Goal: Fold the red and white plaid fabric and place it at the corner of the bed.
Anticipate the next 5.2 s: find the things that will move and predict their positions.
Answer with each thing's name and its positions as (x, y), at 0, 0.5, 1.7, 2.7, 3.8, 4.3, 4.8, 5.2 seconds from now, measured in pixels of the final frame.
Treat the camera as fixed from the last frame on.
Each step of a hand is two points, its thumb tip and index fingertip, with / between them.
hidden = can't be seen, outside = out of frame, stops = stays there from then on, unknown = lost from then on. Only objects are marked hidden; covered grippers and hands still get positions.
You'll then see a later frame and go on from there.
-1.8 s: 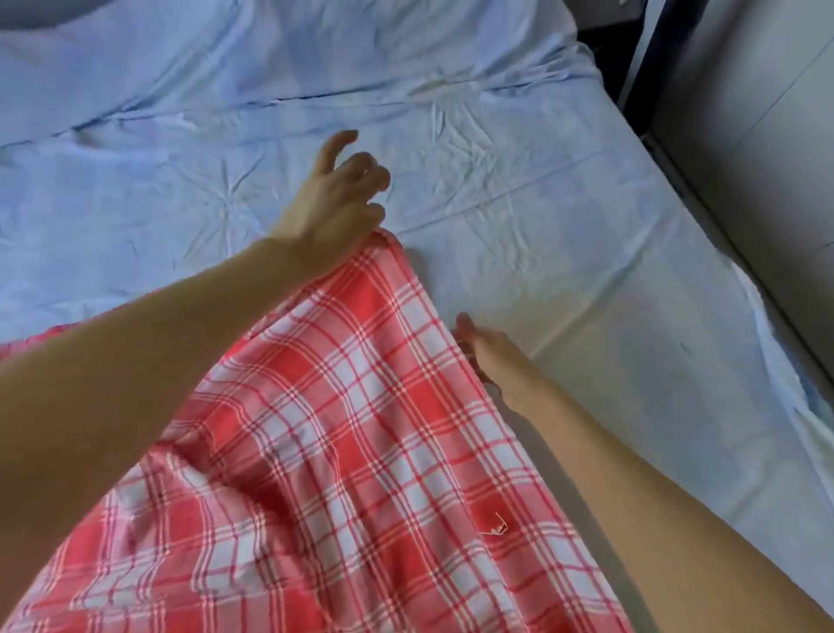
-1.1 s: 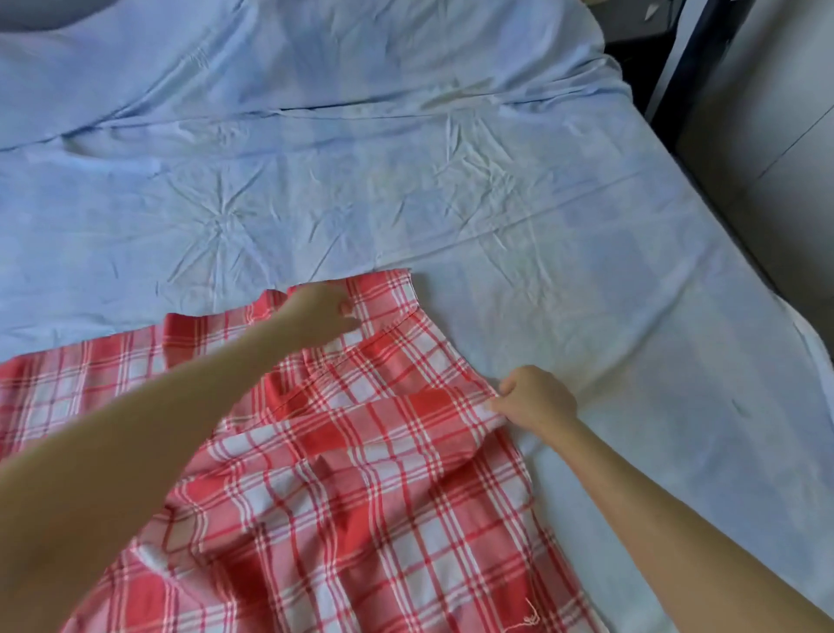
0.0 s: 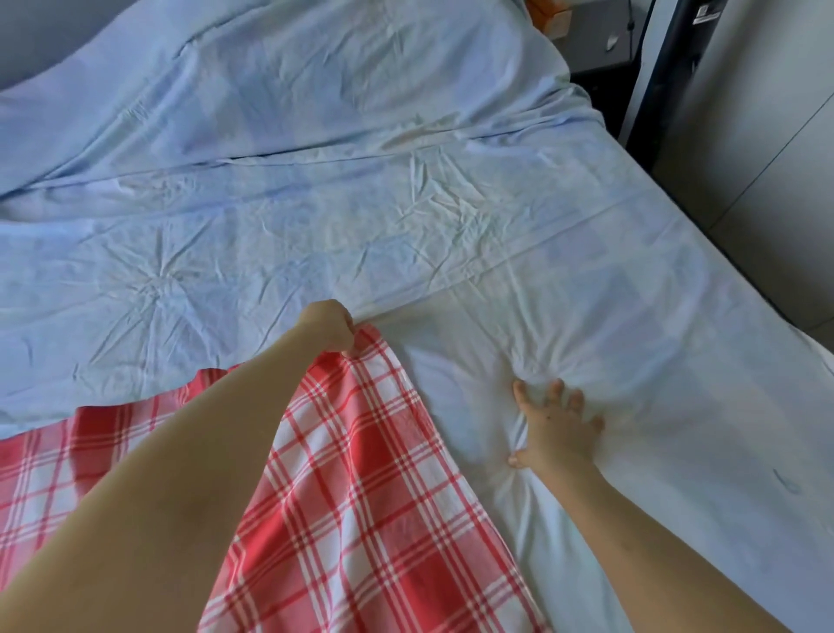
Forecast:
left hand: (352, 351)/(349, 341) (364, 331)/(354, 324) outside/(87, 519) unknown

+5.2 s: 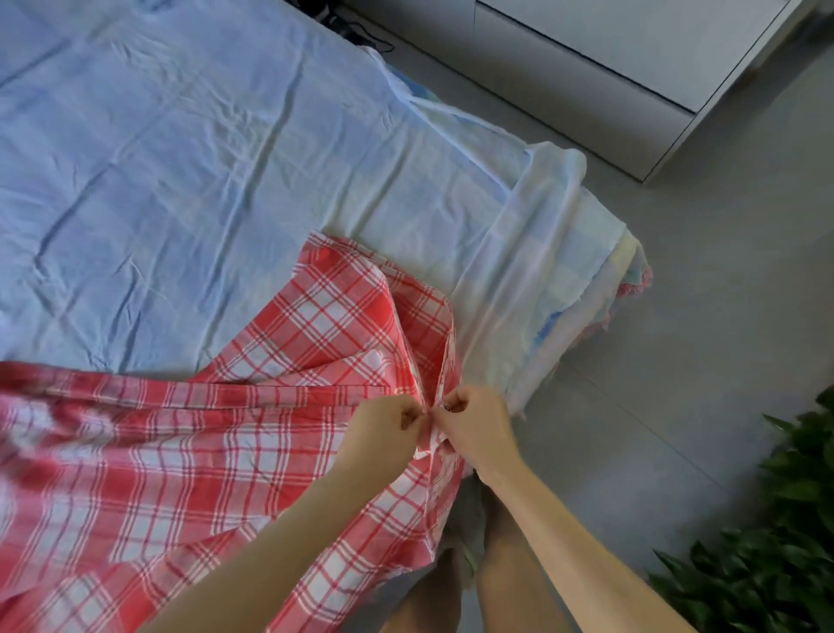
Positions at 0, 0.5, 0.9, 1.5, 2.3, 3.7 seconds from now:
red and white plaid fabric: (241, 450) (194, 472) (172, 491) (68, 539) outside hidden
left hand: (422, 410)/(422, 433) (411, 443)/(403, 446) (366, 403)/(361, 425) (304, 387)/(315, 398) unknown
right hand: (433, 405)/(442, 424) (402, 425)/(394, 429) (403, 409)/(407, 423) (301, 384)/(295, 409) (43, 259)/(124, 271) unknown

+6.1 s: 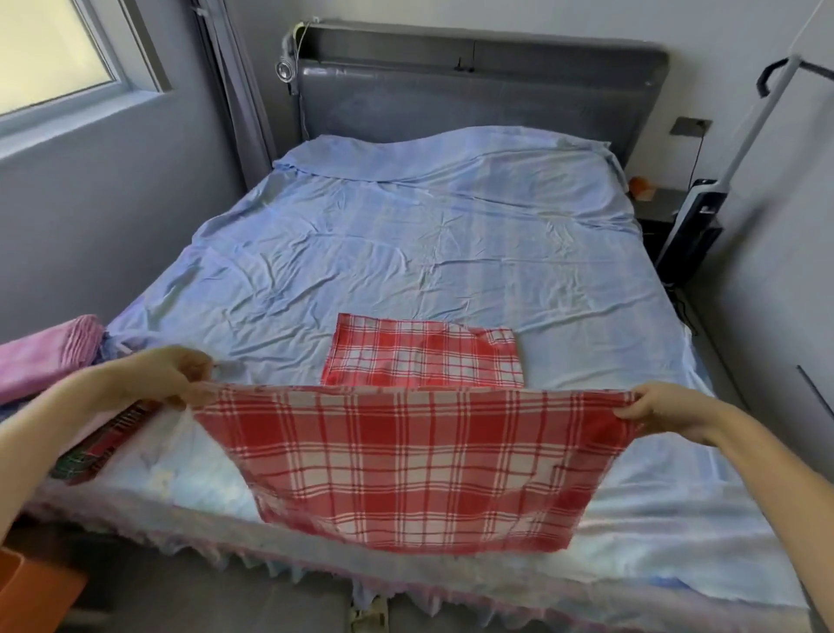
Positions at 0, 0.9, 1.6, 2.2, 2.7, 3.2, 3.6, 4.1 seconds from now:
red and white plaid fabric: (417, 437) (413, 381) (420, 378) (417, 383) (421, 378) (420, 399) (421, 395) (421, 344)
left hand: (217, 399)/(198, 390) (337, 326)/(335, 321) (391, 329)/(391, 321) (357, 361)/(350, 357) (355, 311)/(348, 309) (324, 407)/(301, 421) (316, 450)/(308, 459) (332, 329)/(328, 327)
right hand: (610, 419)/(600, 423) (524, 341)/(526, 340) (501, 334)/(506, 334) (506, 366)/(510, 362) (508, 324)/(512, 316) (514, 438)/(529, 451) (525, 469)/(526, 469) (532, 353)/(530, 346)

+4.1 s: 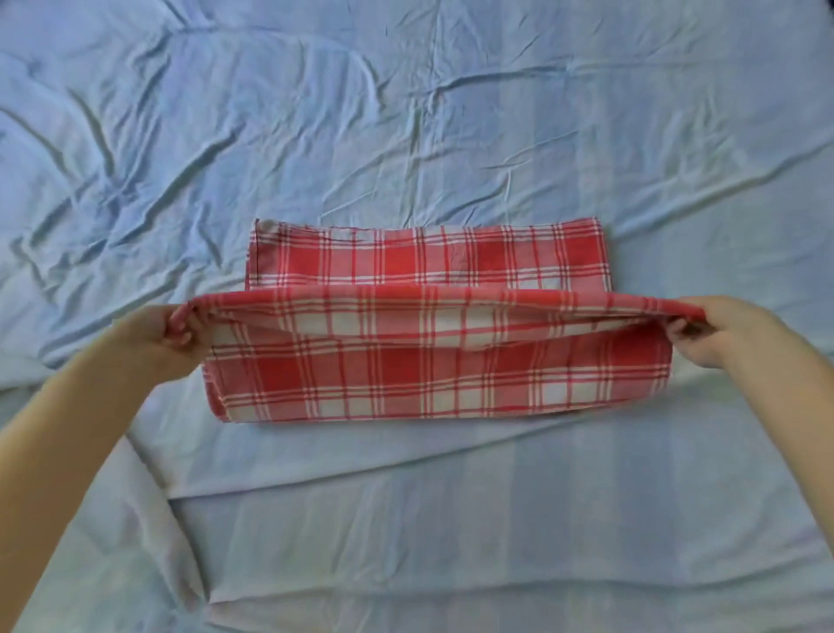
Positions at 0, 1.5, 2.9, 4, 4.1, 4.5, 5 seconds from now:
red and white plaid fabric: (437, 326) (382, 286) (285, 300) (341, 461) (327, 476) outside outside
left hand: (218, 320)/(209, 310) (388, 223)/(404, 235) (218, 332)/(222, 342) (241, 496)/(230, 498) (217, 524)/(200, 520) outside unknown
right hand: (669, 314)/(675, 307) (451, 304)/(445, 223) (299, 281)/(323, 259) (394, 432)/(404, 421) (384, 441)/(392, 423) (63, 600)/(53, 563) outside

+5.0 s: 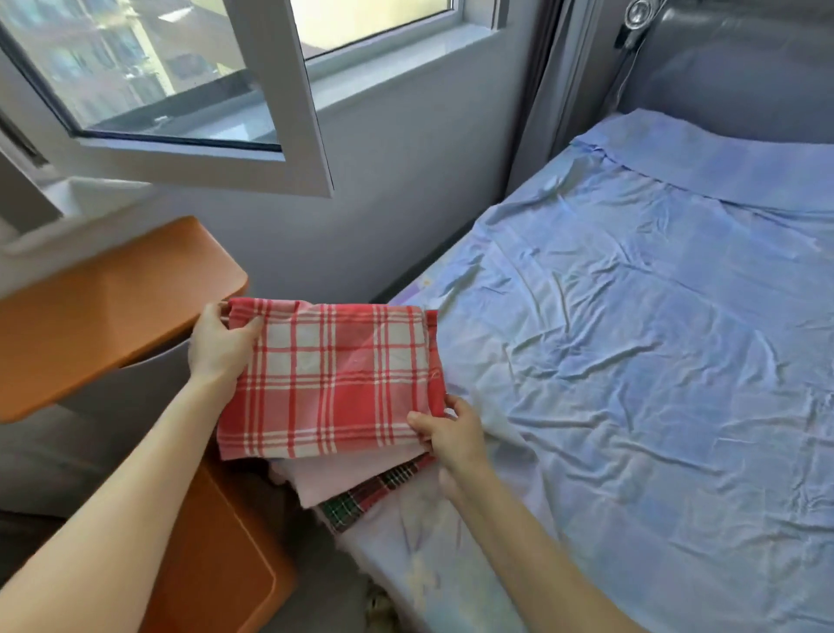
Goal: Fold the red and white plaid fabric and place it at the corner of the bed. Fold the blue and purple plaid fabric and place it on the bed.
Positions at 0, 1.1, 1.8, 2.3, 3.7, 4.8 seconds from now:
red and white plaid fabric: (332, 378) (348, 364) stops
blue and purple plaid fabric: (678, 352) (602, 307) (698, 292) (807, 357) outside outside
left hand: (263, 310)/(243, 307) (393, 323)/(380, 324) (538, 313)/(528, 325) (591, 408)/(576, 396) (593, 220)/(576, 225) (788, 456)/(797, 450)
right hand: (408, 423)/(419, 402) (499, 366)/(496, 369) (566, 352)/(555, 341) (622, 379)/(624, 403) (666, 232)/(669, 228) outside

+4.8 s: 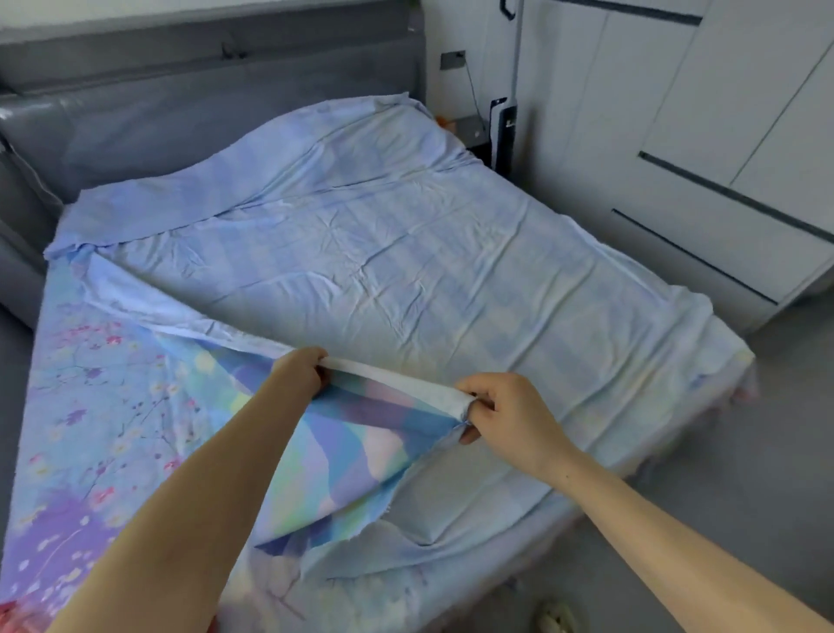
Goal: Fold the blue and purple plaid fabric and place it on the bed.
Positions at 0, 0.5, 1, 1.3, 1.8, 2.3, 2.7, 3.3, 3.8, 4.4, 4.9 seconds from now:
blue and purple plaid fabric: (391, 300) (567, 253) (670, 233) (712, 225) (652, 255) (675, 272) (659, 284) (700, 238) (800, 148) outside (823, 139)
left hand: (319, 349)/(312, 345) (489, 227)/(500, 228) (632, 161)/(643, 159) (700, 143)/(697, 143) (757, 296)/(742, 297) (736, 304)/(735, 306) (716, 288)/(716, 293) (761, 244)/(766, 243) outside outside outside
right hand: (470, 401)/(452, 410) (679, 331)/(668, 335) (789, 265)/(791, 255) outside (762, 297)/(768, 294) (756, 323)/(743, 314) (717, 338)/(721, 343) (795, 294)/(802, 296) outside outside outside

